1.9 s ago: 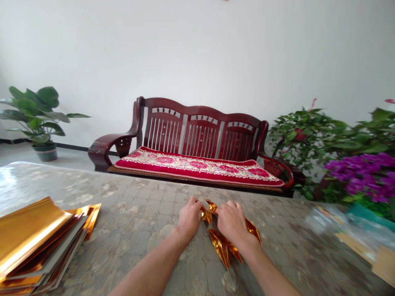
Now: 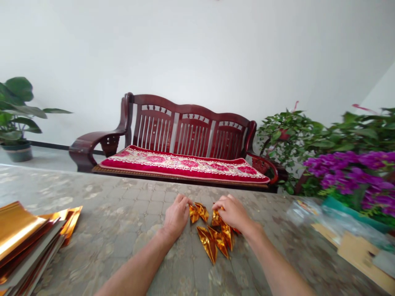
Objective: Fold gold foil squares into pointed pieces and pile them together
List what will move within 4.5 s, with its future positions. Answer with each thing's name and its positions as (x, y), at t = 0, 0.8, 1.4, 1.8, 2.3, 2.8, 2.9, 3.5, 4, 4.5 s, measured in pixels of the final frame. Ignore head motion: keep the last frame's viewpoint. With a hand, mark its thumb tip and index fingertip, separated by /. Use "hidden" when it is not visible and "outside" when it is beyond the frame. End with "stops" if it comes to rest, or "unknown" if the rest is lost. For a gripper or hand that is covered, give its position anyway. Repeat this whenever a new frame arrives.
pointed folded gold foil piece: (217, 217) (211, 210) stops
left hand: (185, 207)/(191, 205) (191, 212)/(195, 211) (189, 212)/(190, 207) (190, 213)/(192, 208) (191, 213)/(193, 207) (187, 208)/(190, 202) (184, 205)/(186, 200) (189, 241)/(192, 238) (188, 264)/(197, 258) outside/(221, 286)
right hand: (223, 209)/(213, 209) (217, 212)/(212, 216) (227, 206)/(228, 210) (226, 205)/(226, 209) (224, 206)/(224, 212) (240, 200)/(238, 204) (246, 207)/(243, 206) (242, 226)/(241, 226) (242, 228)/(242, 233) (245, 234)/(245, 235)

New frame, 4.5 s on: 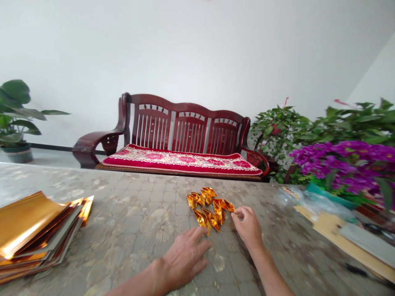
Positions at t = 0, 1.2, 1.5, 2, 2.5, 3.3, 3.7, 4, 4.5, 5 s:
left hand: (205, 260)/(212, 250) (198, 245)/(205, 230) (196, 239)/(203, 225) (196, 239)/(203, 224) (191, 228)/(196, 215) (195, 218)/(198, 208) (195, 213)/(198, 209) (195, 210)/(198, 205) stops
right hand: (235, 214)/(235, 215) (227, 225)/(228, 225) (224, 228)/(229, 227) (219, 228)/(225, 226) (230, 223)/(229, 223) (221, 207)/(217, 207) (207, 202)/(205, 199) (206, 200)/(205, 197) (206, 195)/(203, 193) (217, 190)/(212, 189)

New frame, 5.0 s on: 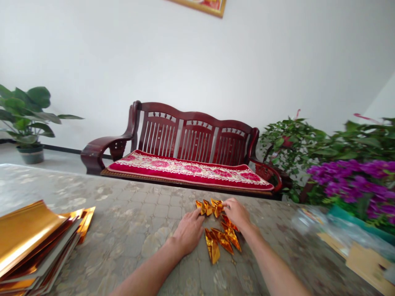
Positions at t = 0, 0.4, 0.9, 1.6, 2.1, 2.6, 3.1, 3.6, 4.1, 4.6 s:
pointed folded gold foil piece: (212, 246) (212, 246) (212, 247) (210, 237) (210, 235) (209, 233) (209, 232) (209, 232) stops
pointed folded gold foil piece: (225, 241) (225, 241) (225, 241) (220, 234) (218, 231) stops
pointed folded gold foil piece: (233, 236) (233, 236) (233, 236) (228, 231) (227, 229) (227, 229) (226, 228) (226, 227) (226, 227) (224, 224)
pointed folded gold foil piece: hidden hidden (237, 225) (237, 223) (239, 224) (235, 218) stops
left hand: (202, 227)/(205, 223) (201, 227)/(205, 223) (213, 255)/(212, 242) (211, 251)/(213, 247) (210, 254)/(215, 241) (207, 250)/(214, 240) (207, 250)/(214, 240) (208, 251)/(214, 243) (208, 248)/(214, 243) (211, 244)/(212, 239)
right hand: (227, 207)/(221, 206) (227, 207)/(221, 206) (242, 234)/(237, 227) (229, 245)/(227, 238) (245, 235)/(240, 224) (240, 222)/(239, 215) (239, 227)/(230, 219) (235, 224)/(227, 221) (230, 238)/(228, 230) (229, 233)/(226, 225)

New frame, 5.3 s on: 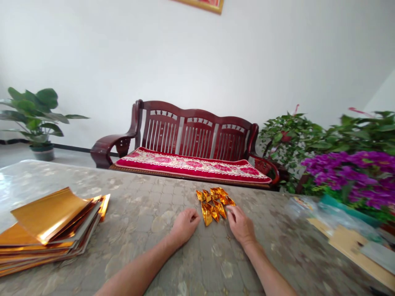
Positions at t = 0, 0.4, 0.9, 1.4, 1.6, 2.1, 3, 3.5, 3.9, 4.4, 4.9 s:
gold foil square sheet: (50, 213) (50, 213) (50, 213) (57, 215) (59, 215) (67, 219) (162, 236) (166, 232) (165, 243) (165, 229) (171, 221)
left hand: (196, 218)/(197, 223) (172, 253)/(179, 256) (107, 198)/(111, 196) unknown
right hand: (231, 212)/(226, 208) (195, 228)/(189, 224) (182, 239)/(177, 240) (181, 239)/(176, 240) (181, 239)/(176, 240) (182, 239)/(176, 240) (185, 246)/(168, 238) (182, 242)/(174, 245) (185, 242)/(173, 245) (190, 231)/(182, 223) (175, 244)/(168, 230)

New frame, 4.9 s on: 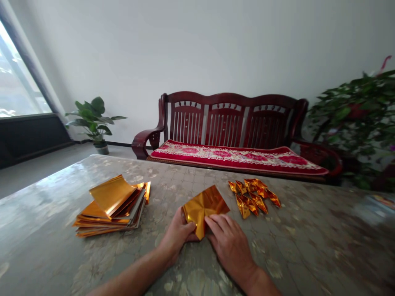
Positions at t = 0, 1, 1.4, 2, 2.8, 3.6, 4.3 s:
gold foil square sheet: (205, 210) (207, 217) (209, 219) (213, 221) stops
left hand: (199, 223)/(194, 208) (198, 232)/(197, 239) (201, 236)/(198, 242) (201, 237)/(196, 240) (199, 239)/(195, 242) stops
right hand: (212, 232)/(204, 219) (219, 234)/(210, 228) (221, 236)/(217, 239) (224, 236)/(223, 242) (224, 235)/(225, 244) stops

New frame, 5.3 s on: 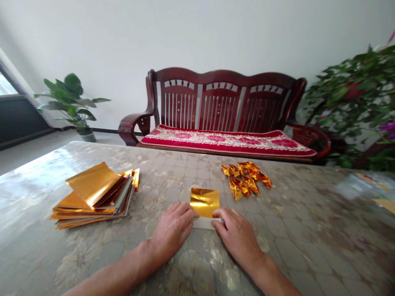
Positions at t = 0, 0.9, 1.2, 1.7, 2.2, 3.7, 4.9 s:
left hand: (192, 220)/(199, 218) (195, 223)/(189, 229) (194, 221)/(186, 225) (192, 224)/(186, 227) (187, 226)/(186, 231) (192, 220)/(184, 227) (190, 221)/(187, 218)
right hand: (215, 220)/(214, 218) (213, 222)/(216, 232) (216, 223)/(218, 228) (214, 224)/(216, 229) (215, 229)/(215, 234) (217, 220)/(222, 226) (218, 222)/(223, 222)

